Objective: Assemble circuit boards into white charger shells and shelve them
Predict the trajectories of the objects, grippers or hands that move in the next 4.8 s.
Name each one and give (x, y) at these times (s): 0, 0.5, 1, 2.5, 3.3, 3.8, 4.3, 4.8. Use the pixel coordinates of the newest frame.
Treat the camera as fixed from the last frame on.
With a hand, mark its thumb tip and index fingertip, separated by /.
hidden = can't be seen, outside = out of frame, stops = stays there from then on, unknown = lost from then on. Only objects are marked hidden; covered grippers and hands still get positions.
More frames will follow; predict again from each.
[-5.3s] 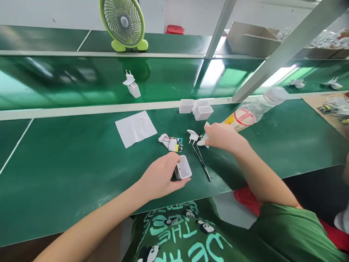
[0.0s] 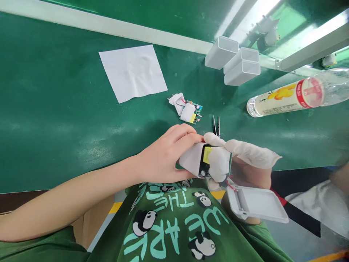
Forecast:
white charger shell: (192, 159) (191, 158) (190, 157) (192, 144) (194, 142) (198, 147) (222, 154) (209, 162)
circuit board with plug cap: hidden hidden (211, 161) hidden (252, 221) (266, 238) (247, 199) hidden
left hand: (198, 169)/(204, 145) (199, 170)/(203, 143) (198, 170)/(207, 141) (194, 157)/(191, 139) (197, 159)/(215, 161) (203, 175)/(209, 172) (191, 166)/(195, 170) (205, 194)/(217, 154)

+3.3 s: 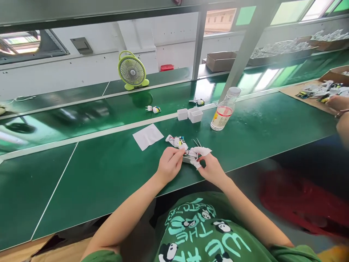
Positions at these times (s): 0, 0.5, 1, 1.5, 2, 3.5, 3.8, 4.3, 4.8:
white charger shell: (189, 157) (191, 158) (207, 156) (193, 158) (187, 159) (165, 108) stops
white charger shell: (183, 114) (183, 114) (183, 114) (183, 114) (183, 114) (185, 113) (172, 110) (168, 134) (173, 140)
circuit board with plug cap: (178, 142) (178, 142) (178, 142) (178, 142) (178, 142) (177, 146) (176, 158) (188, 128) (184, 133)
circuit board with plug cap: (190, 154) (189, 152) (178, 143) (169, 136) hidden (158, 101) stops
left hand: (183, 156)/(188, 151) (190, 164)/(189, 158) (177, 155)/(176, 153) (187, 165)/(182, 145) (188, 163)/(178, 138) (192, 115)/(182, 117) (177, 115)/(169, 111) (172, 143)/(163, 129) (175, 151)/(174, 132)
right hand: (194, 161)/(192, 151) (196, 162)/(187, 153) (198, 167)/(195, 160) (199, 160)/(197, 148) (188, 157)/(184, 155) (189, 147)/(183, 147) (189, 160)/(185, 159) (191, 133)/(188, 129) (192, 144)/(186, 125)

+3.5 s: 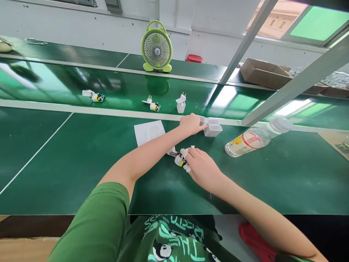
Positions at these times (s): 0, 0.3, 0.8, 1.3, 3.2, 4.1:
white charger shell: (202, 122) (189, 114) (175, 144) (180, 158) (181, 161) (184, 159)
circuit board with plug cap: (181, 159) (175, 175) (204, 150) (199, 157) (193, 161) (181, 154)
left hand: (209, 126)/(196, 124) (193, 122)/(185, 114) (175, 155)/(172, 134) (177, 169)/(184, 147) (178, 171)/(187, 150) (173, 159)/(180, 154)
right hand: (194, 165)/(186, 162) (189, 182)/(185, 179) (206, 157)/(202, 147) (203, 174)/(203, 144) (193, 176)/(191, 149) (186, 167)/(186, 151)

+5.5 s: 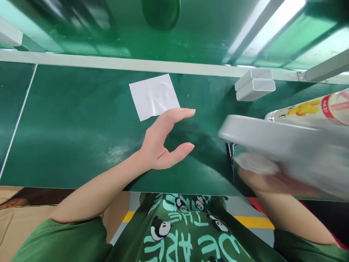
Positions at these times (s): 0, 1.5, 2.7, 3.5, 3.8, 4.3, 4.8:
white charger shell: (256, 135) hidden (200, 137) (219, 142) (221, 142) (231, 142) (222, 146)
circuit board with plug cap: hidden hidden hidden (211, 135) (210, 139) (223, 143) (229, 158)
left hand: (190, 149)/(197, 117) (199, 158)/(196, 112) (207, 162)/(203, 125) (202, 151)/(210, 133) (199, 143)/(203, 132) (204, 154)/(204, 130) (200, 164)/(205, 136)

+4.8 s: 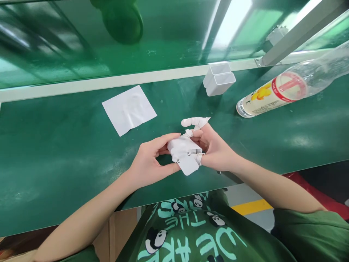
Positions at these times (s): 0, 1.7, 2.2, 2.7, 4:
white charger shell: (184, 148) (87, 34) stops
white charger shell: (221, 83) (221, 83) (221, 83) (215, 83) (159, 140)
white charger shell: (217, 70) (217, 70) (217, 70) (216, 69) (167, 117)
circuit board with plug cap: (186, 159) outside stops
circuit board with plug cap: hidden (229, 34) (248, 27) (329, 1) (254, 63)
left hand: (182, 165)/(181, 137) (157, 138)/(160, 129) (182, 142)/(187, 129) (213, 93)/(212, 71) (174, 152)/(159, 125)
right hand: (186, 162)/(183, 126) (173, 33)/(180, 19) unknown

